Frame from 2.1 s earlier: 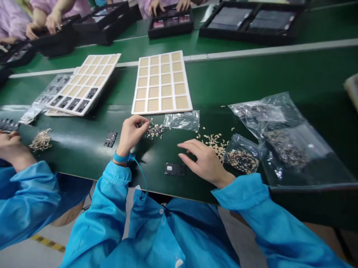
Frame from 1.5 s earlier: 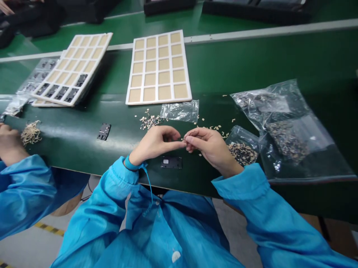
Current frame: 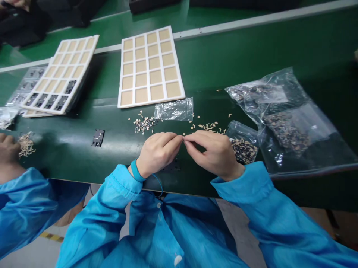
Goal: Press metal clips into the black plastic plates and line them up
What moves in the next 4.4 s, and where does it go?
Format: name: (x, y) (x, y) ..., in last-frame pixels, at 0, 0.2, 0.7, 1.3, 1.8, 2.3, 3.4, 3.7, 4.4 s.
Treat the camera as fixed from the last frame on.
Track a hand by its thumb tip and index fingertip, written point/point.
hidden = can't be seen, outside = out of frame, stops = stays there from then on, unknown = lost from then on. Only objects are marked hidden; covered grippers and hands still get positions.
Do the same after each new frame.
black plastic plate: (172, 167) (172, 167) (172, 167) (172, 167) (172, 167) (172, 167) (172, 167) (164, 167) (179, 143)
small metal clip: (183, 138) (190, 137) (198, 134) (196, 137) (194, 138) (193, 136) (156, 112) (154, 114) (167, 129)
left hand: (182, 143)/(182, 140) (187, 140)/(187, 138) (193, 141)/(198, 133) (196, 146)/(197, 143) (195, 142)/(197, 140) (193, 140)/(198, 139) (160, 119)/(158, 110) (156, 116)/(153, 116) (168, 132)/(167, 132)
right hand: (186, 140)/(180, 144) (195, 137)/(189, 142) (202, 138)/(197, 141) (198, 135)/(194, 135) (196, 135)/(194, 139) (197, 136)/(191, 139) (220, 123)/(210, 118) (174, 167)/(170, 156) (185, 141)/(176, 129)

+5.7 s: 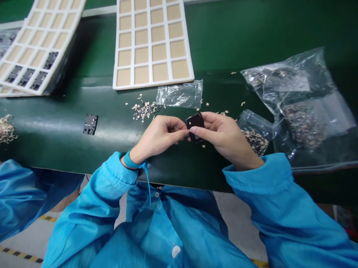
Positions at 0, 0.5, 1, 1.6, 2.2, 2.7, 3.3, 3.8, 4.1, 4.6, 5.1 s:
black plastic plate: (195, 127) (200, 128) (213, 139) (207, 129) (203, 139) (206, 139) (205, 138) (208, 133) (200, 129) (201, 130) (204, 135)
small metal clip: (189, 132) (188, 126) hidden hidden hidden hidden hidden (201, 130) (197, 127) (197, 129) (199, 131)
left hand: (190, 132)/(188, 138) (190, 126)/(191, 138) (190, 136)/(196, 132) (193, 130)/(192, 128) (191, 139)/(198, 137) (192, 155)/(199, 151) (196, 154)/(199, 151) (191, 144)/(203, 125) (191, 139)/(200, 124) (192, 139)/(200, 125) (197, 139)/(199, 128)
right hand: (188, 129)/(186, 125) (189, 130)/(191, 124) (217, 123)/(190, 111) (197, 135)/(194, 118) (204, 153)/(194, 128) (205, 158)/(193, 134) (202, 156)/(194, 134) (213, 148)/(204, 125) (200, 133)/(198, 140) (198, 134)/(197, 144) (211, 134)/(195, 153)

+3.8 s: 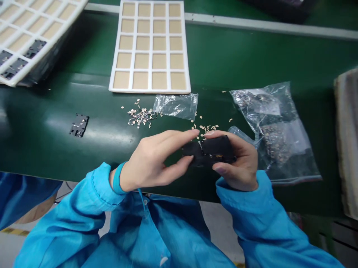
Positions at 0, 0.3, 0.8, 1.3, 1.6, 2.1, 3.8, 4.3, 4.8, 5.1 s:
black plastic plate: (208, 150) (198, 143) (198, 144) (201, 149) (199, 149) (198, 152) (91, 126) stops
black plastic plate: hidden hidden hidden hidden hidden hidden hidden (157, 176) (166, 177) (166, 177)
left hand: (189, 157)/(202, 140) (188, 152)/(199, 139) (190, 152)/(197, 139) (194, 153)/(197, 142) (203, 147)/(190, 154) (206, 154)/(189, 158) (147, 130)/(140, 127) (142, 122)/(140, 125) (172, 146)/(167, 146) (174, 144)/(173, 139)
right hand: (212, 165)/(202, 140) (199, 148)/(194, 153) (197, 149)/(193, 157) (209, 150)/(191, 166) (201, 150)/(187, 167) (191, 152)/(184, 165) unknown

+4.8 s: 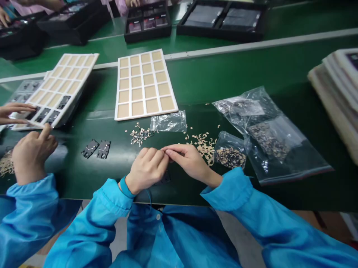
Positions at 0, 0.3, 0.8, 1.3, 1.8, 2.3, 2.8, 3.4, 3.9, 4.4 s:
small metal clip: hidden (168, 154) (177, 153) (184, 152) (191, 150) (192, 147) (194, 150) (196, 150) (166, 131) (150, 121)
left hand: (169, 157)/(165, 158) (169, 155)/(167, 151) (176, 156)/(176, 153) (189, 147)/(193, 139) (187, 153)/(191, 154) (191, 151)/(195, 150) (193, 154)/(198, 153) (192, 154)/(197, 154) (164, 136)/(167, 133) (154, 127)/(150, 118)
right hand: (166, 151)/(159, 153) (170, 154)/(164, 159) (179, 152)/(176, 157) (201, 146)/(195, 147) (196, 148)/(194, 148) (200, 146)/(197, 148) (197, 150)/(189, 153) (201, 147)/(195, 153) (205, 141)/(200, 141) (178, 166)/(176, 156)

